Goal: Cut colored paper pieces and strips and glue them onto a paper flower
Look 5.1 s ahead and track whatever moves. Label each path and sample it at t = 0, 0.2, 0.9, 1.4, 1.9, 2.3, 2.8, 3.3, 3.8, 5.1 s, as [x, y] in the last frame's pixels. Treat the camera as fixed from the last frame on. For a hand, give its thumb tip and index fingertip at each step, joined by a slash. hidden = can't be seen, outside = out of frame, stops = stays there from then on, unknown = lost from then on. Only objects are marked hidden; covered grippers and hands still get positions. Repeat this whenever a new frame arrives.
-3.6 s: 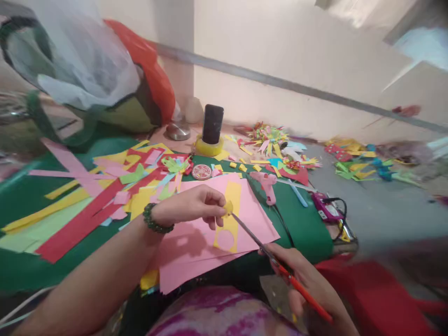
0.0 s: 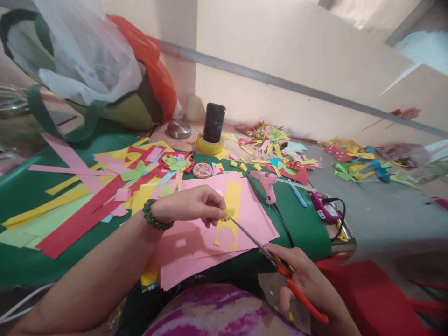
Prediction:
red and yellow scissors: [281, 267] [281, 267] [291, 271] [283, 272] [281, 269] [281, 268] [281, 267] [278, 267] [278, 266] [281, 269]
left hand: [234, 221]/[220, 224] [234, 220]/[220, 225] [231, 213]/[223, 216] [231, 218]/[224, 223] [230, 221]/[223, 224] [229, 225]/[221, 227] [232, 217]/[225, 219] [234, 217]/[227, 216] [234, 217]/[227, 218] [234, 219]/[220, 224]
right hand: [270, 313]/[259, 261] [270, 316]/[260, 265] [309, 330]/[263, 257] [281, 314]/[257, 262] [270, 316]/[257, 260] [268, 315]/[257, 262] [278, 318]/[259, 260] [289, 307]/[261, 267] [283, 305]/[256, 263] [283, 327]/[260, 264]

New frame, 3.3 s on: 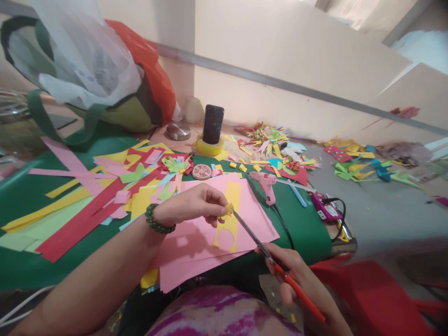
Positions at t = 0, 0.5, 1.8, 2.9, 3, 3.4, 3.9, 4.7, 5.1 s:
small fringed yellow paper circle: [229, 208] [229, 209] [226, 216] [226, 218] [226, 218] [227, 215] [228, 217] [229, 212] [229, 210]
left hand: [234, 218]/[227, 218] [234, 219]/[227, 220] [234, 221]/[220, 225] [233, 223]/[221, 226] [234, 223]/[222, 227] [233, 220]/[221, 224] [233, 222]/[224, 227] [234, 217]/[226, 219] [233, 216]/[225, 219]
right hand: [290, 309]/[262, 268] [284, 307]/[256, 264] [284, 329]/[261, 265] [268, 312]/[261, 270] [266, 310]/[260, 268] [278, 327]/[261, 266] [272, 320]/[259, 259] [280, 305]/[259, 267] [273, 300]/[259, 266]

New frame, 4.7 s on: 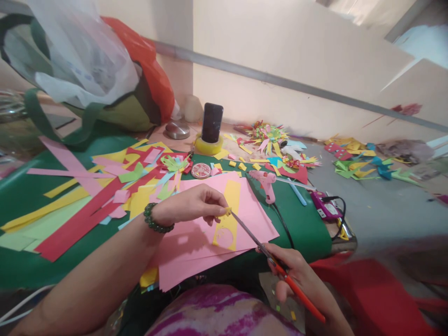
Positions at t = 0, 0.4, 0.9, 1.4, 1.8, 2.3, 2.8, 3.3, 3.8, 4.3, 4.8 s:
red and yellow scissors: [279, 268] [278, 266] [289, 267] [285, 268] [285, 268] [285, 269] [285, 269] [288, 267] [288, 269] [286, 270] [283, 269]
small fringed yellow paper circle: [228, 211] [229, 209] [226, 215] [225, 223] [225, 223] [225, 225] [224, 225] [225, 220] stops
left hand: [234, 216]/[225, 218] [232, 215]/[225, 217] [230, 219]/[223, 223] [230, 229]/[222, 232] [229, 229]/[222, 232] [230, 230]/[221, 234] [228, 228]/[221, 232] [230, 224]/[221, 227] [232, 223]/[223, 226] stops
right hand: [279, 303]/[259, 265] [272, 298]/[259, 265] [276, 303]/[263, 254] [269, 309]/[259, 257] [270, 314]/[258, 261] [271, 318]/[261, 268] [272, 319]/[263, 272] [275, 315]/[262, 257] [277, 314]/[261, 256] [287, 320]/[261, 266] [282, 309]/[263, 268]

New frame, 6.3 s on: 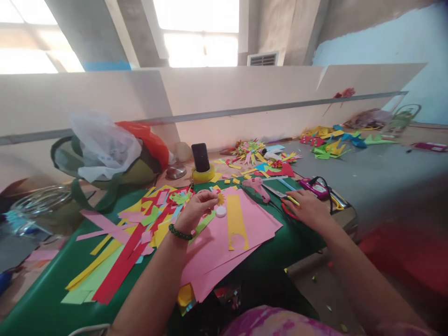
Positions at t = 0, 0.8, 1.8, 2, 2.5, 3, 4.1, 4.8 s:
small fringed yellow paper circle: [220, 199] [217, 189] stops
left hand: [224, 200]/[217, 201] [223, 192]/[221, 196] [216, 187]/[214, 196] [220, 193]/[216, 193] [217, 195]/[213, 185] [222, 196]/[217, 193] [222, 191]/[219, 193] [220, 193]/[217, 193]
right hand: [285, 200]/[284, 197] [219, 192]/[211, 176] [214, 194]/[211, 174] [215, 193]/[213, 177] [216, 192]/[214, 178] [214, 194]/[211, 178] [215, 189]/[214, 189] [214, 192]/[215, 187]

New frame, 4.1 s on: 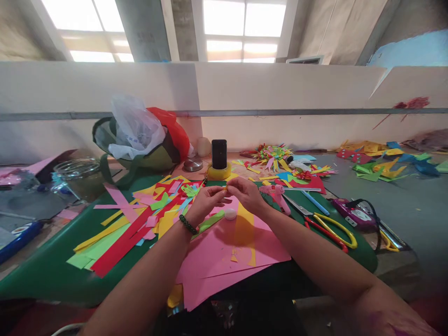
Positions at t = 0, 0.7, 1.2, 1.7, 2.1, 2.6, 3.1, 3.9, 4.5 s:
small fringed yellow paper circle: [227, 190] [228, 188] [226, 190] [224, 192] [224, 190] [223, 190] [230, 181] stops
small fringed yellow paper circle: hidden hidden hidden hidden hidden hidden [189, 170] [209, 184] hidden
left hand: [234, 191]/[231, 193] [231, 192]/[228, 192] [228, 194]/[221, 195] [226, 193]/[220, 194] [224, 192]/[218, 192] [222, 187]/[218, 190] [189, 168]/[186, 170] [212, 183]/[205, 182] [186, 165]/[187, 166]
right hand: [227, 187]/[226, 188] [226, 190]/[227, 186] [223, 192]/[227, 182] [225, 193]/[226, 180] [224, 196]/[225, 180] [227, 192]/[227, 179] [229, 182]/[235, 188] [230, 190]/[227, 187] [232, 186]/[232, 179]

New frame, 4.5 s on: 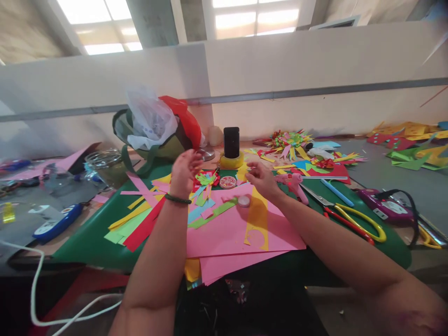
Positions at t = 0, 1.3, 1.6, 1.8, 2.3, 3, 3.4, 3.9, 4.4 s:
small fringed yellow paper circle: [244, 171] [244, 170] [246, 167] [250, 165] [256, 163] [239, 176] [229, 201] [230, 203] [233, 198]
multicolored paper flower with streamers: [206, 178] [202, 174] [188, 157] [209, 165] [231, 201] [229, 203] [229, 205] stops
left hand: [198, 153]/[199, 154] [197, 164]/[197, 165] [188, 160]/[183, 158] [200, 167]/[196, 162] [226, 192]/[230, 181] [231, 187]/[231, 184] [225, 201]/[233, 189] [225, 201]/[235, 190] [226, 199]/[229, 187]
right hand: [244, 174]/[245, 167] [243, 177]/[243, 170] [246, 172]/[247, 165] [250, 168]/[252, 161] [254, 164]/[257, 157] [238, 183]/[238, 176] [232, 199]/[228, 193] [235, 204]/[223, 192] [236, 197]/[229, 181]

